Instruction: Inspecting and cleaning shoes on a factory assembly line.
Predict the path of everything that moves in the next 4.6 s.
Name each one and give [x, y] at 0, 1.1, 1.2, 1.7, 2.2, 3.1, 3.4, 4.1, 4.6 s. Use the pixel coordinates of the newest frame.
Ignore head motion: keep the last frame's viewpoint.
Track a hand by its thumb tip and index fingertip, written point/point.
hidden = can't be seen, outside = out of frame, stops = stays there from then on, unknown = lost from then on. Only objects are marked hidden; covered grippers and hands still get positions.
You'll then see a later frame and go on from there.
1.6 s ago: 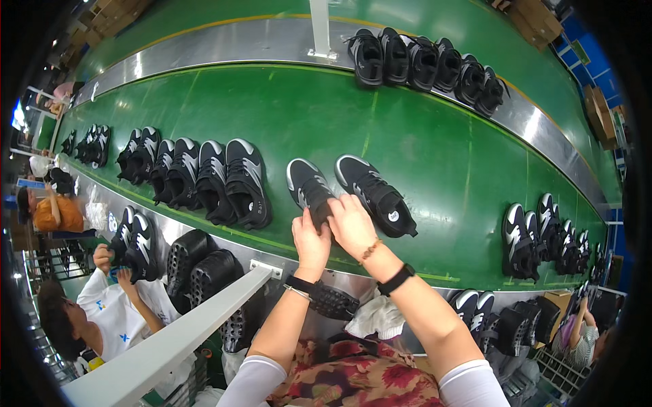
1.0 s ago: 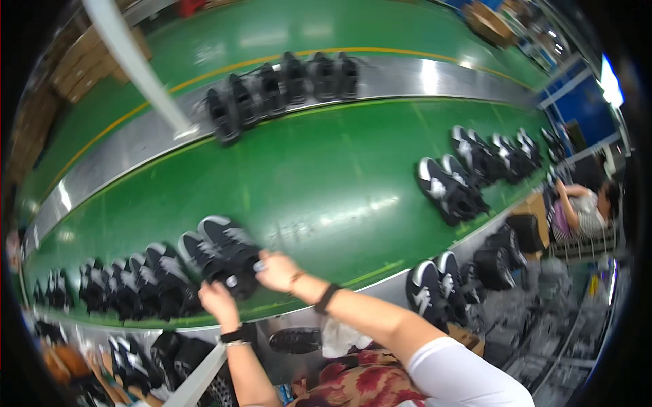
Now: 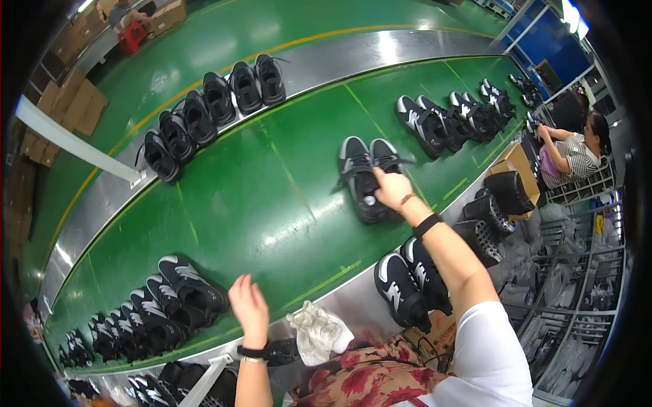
black and silver sneaker, left foot: [360, 180] [258, 257] [258, 257] [250, 262] [259, 262] [225, 274] stops
black and silver sneaker, right foot: [388, 175] [299, 244] [297, 246] [289, 249] [289, 249] [280, 245] [275, 243] [267, 242] [266, 257]
left hand: [255, 287]/[248, 276] [292, 260]/[290, 246] [286, 249]/[285, 243] [282, 262]/[279, 252] [294, 272]/[287, 253] [287, 266]/[283, 262] [286, 263]/[278, 253] [283, 264]/[277, 255] [268, 278]/[261, 272]
right hand: [381, 189]/[377, 172] [307, 249]/[302, 241] [300, 241]/[301, 241] [357, 291]/[357, 282] [452, 281]/[466, 272] [303, 275]/[311, 267] [300, 269]/[306, 253] [289, 260]/[292, 257] [264, 242]/[264, 240]

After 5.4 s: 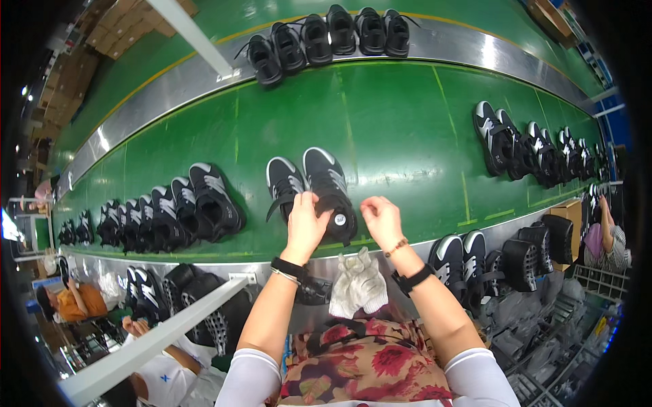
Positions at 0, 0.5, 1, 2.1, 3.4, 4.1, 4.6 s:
black and silver sneaker, left foot: [287, 191] [287, 191] [287, 191] [272, 204] [273, 210] [269, 212] [257, 211]
black and silver sneaker, right foot: [330, 193] [335, 177] [335, 177] [335, 177] [335, 177] [335, 177] [317, 181]
black perforated shoe insert: [314, 291] [312, 290] [334, 261] hidden hidden hidden hidden
left hand: [326, 212]/[316, 199] [282, 262]/[274, 253] [288, 230]/[281, 220] [283, 220]/[277, 209] [261, 240]/[255, 236] [270, 234]/[264, 232] [274, 227]/[246, 215]
right hand: [365, 208]/[364, 205] [329, 300]/[329, 284] [352, 272]/[363, 254] [299, 233]/[301, 214] [279, 203]/[275, 199] [290, 200]/[283, 194] [325, 196]/[326, 180]

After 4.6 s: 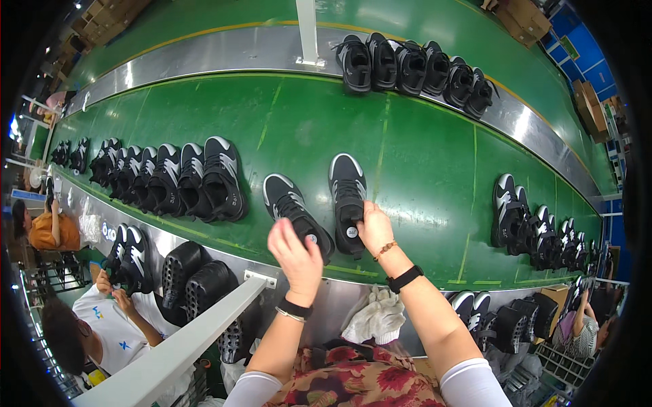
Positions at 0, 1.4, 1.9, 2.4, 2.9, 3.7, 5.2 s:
black and silver sneaker, left foot: [295, 217] [244, 197] stops
black and silver sneaker, right foot: [348, 201] [276, 185] stops
black and silver sneaker, left foot: [354, 64] [351, 80] [352, 209] [313, 202] stops
black and silver sneaker, right foot: [382, 61] [382, 73] [393, 214] [393, 214] [393, 214] [381, 203] [367, 202]
black perforated shoe insert: hidden hidden [483, 329] [483, 329] [498, 340] hidden hidden
left hand: [307, 238]/[284, 218] [313, 235]/[313, 217] [354, 217]/[346, 206] [347, 217]/[337, 208] [374, 243]/[377, 236] [383, 218]/[386, 211] [362, 223]/[366, 211]
right hand: [359, 221]/[366, 206] [357, 104]/[364, 96] [401, 295]/[404, 281] [469, 342]/[483, 343] [490, 361]/[499, 353] [393, 240]/[400, 232] [388, 209]/[388, 209]

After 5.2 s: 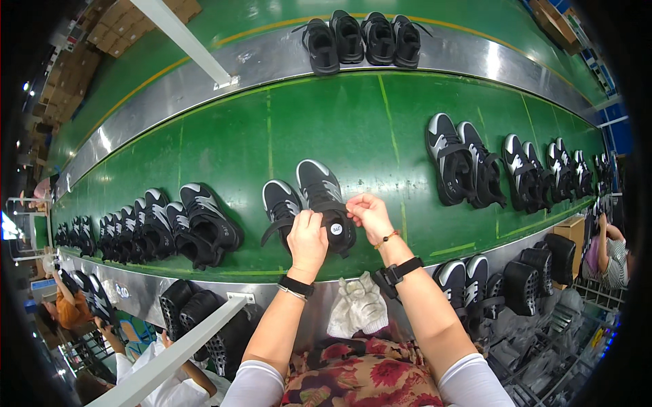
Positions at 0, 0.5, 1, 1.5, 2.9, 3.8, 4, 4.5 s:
black and silver sneaker, right foot: [325, 203] [316, 190] [298, 196] [290, 200] stops
black perforated shoe insert: hidden hidden [202, 361] [202, 361] [284, 320] [291, 336] [303, 330] [319, 323]
left hand: [322, 227]/[320, 215] [315, 218]/[309, 202] [303, 245]/[281, 222] [236, 357]/[200, 362] [314, 334]/[286, 324] [279, 325]/[281, 324] [278, 325]/[281, 324] [291, 323]/[287, 321]
right hand: [347, 205]/[348, 204] [329, 211]/[334, 209] [326, 207]/[325, 188] [294, 317]/[286, 314] [305, 332]/[308, 310] [321, 340]/[323, 313] [331, 333]/[333, 310] [343, 326]/[350, 302]

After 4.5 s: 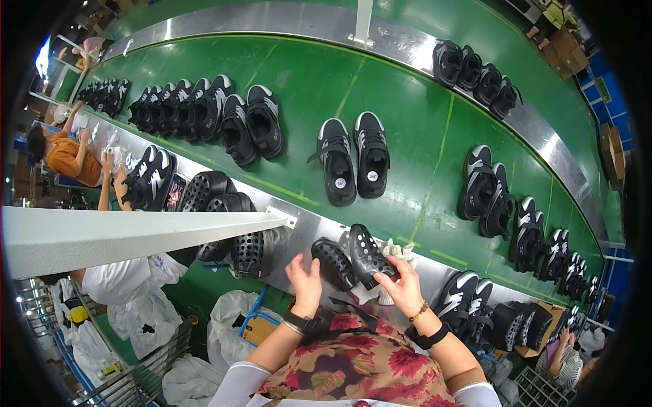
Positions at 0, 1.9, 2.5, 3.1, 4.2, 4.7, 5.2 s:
black and silver sneaker, left foot: [337, 162] [330, 164] [321, 165] [335, 169] [328, 162] [289, 140] [266, 107]
black and silver sneaker, right foot: [371, 155] [371, 155] [371, 155] [371, 155] [361, 140] [312, 143] hidden
black and silver sneaker, left foot: [475, 182] [475, 182] [475, 182] [475, 182] [475, 182] [475, 182] [453, 167]
black and silver sneaker, right foot: [496, 200] [496, 200] [496, 200] [496, 200] [496, 200] [496, 200] [465, 190]
left hand: [313, 259]/[308, 257] [342, 183]/[342, 170] [342, 184]/[340, 170] [328, 195]/[318, 181] [337, 192]/[329, 192] [271, 159]/[256, 155] [442, 209]/[450, 194]
right hand: [375, 276]/[388, 258] [346, 195]/[358, 181] [346, 187]/[348, 186] [345, 170]/[341, 163] [392, 165]/[391, 148] [337, 172]/[340, 156] [455, 224]/[459, 218]

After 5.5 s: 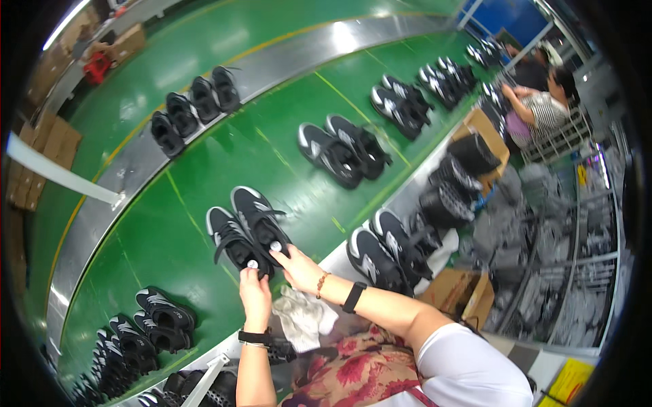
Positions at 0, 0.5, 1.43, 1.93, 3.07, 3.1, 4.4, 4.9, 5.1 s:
black and silver sneaker, left foot: [236, 243] [233, 256] [222, 259] stops
black and silver sneaker, right foot: [261, 223] [258, 232] [249, 231] [242, 234] [237, 246] [237, 246] [233, 257] stops
black perforated shoe insert: [424, 232] [423, 234] [303, 271] hidden hidden hidden hidden hidden hidden
black perforated shoe insert: [280, 351] [280, 351] [280, 351] [280, 351] [280, 351] [280, 351] [272, 349] [270, 345] [271, 318]
left hand: [265, 278]/[258, 270] [256, 285]/[248, 279] [256, 250]/[250, 237] [251, 248]/[250, 245] [246, 267]/[239, 264] [245, 268]/[236, 265] [255, 349]/[246, 350] [247, 341]/[253, 341] [232, 316]/[236, 315]
right hand: [286, 268]/[274, 251] [432, 250]/[445, 241] [322, 282]/[332, 270] [269, 259]/[275, 248] [258, 244]/[255, 229] [256, 245]/[256, 231] [297, 357]/[286, 340] [294, 354]/[281, 328] [290, 330]/[283, 304]

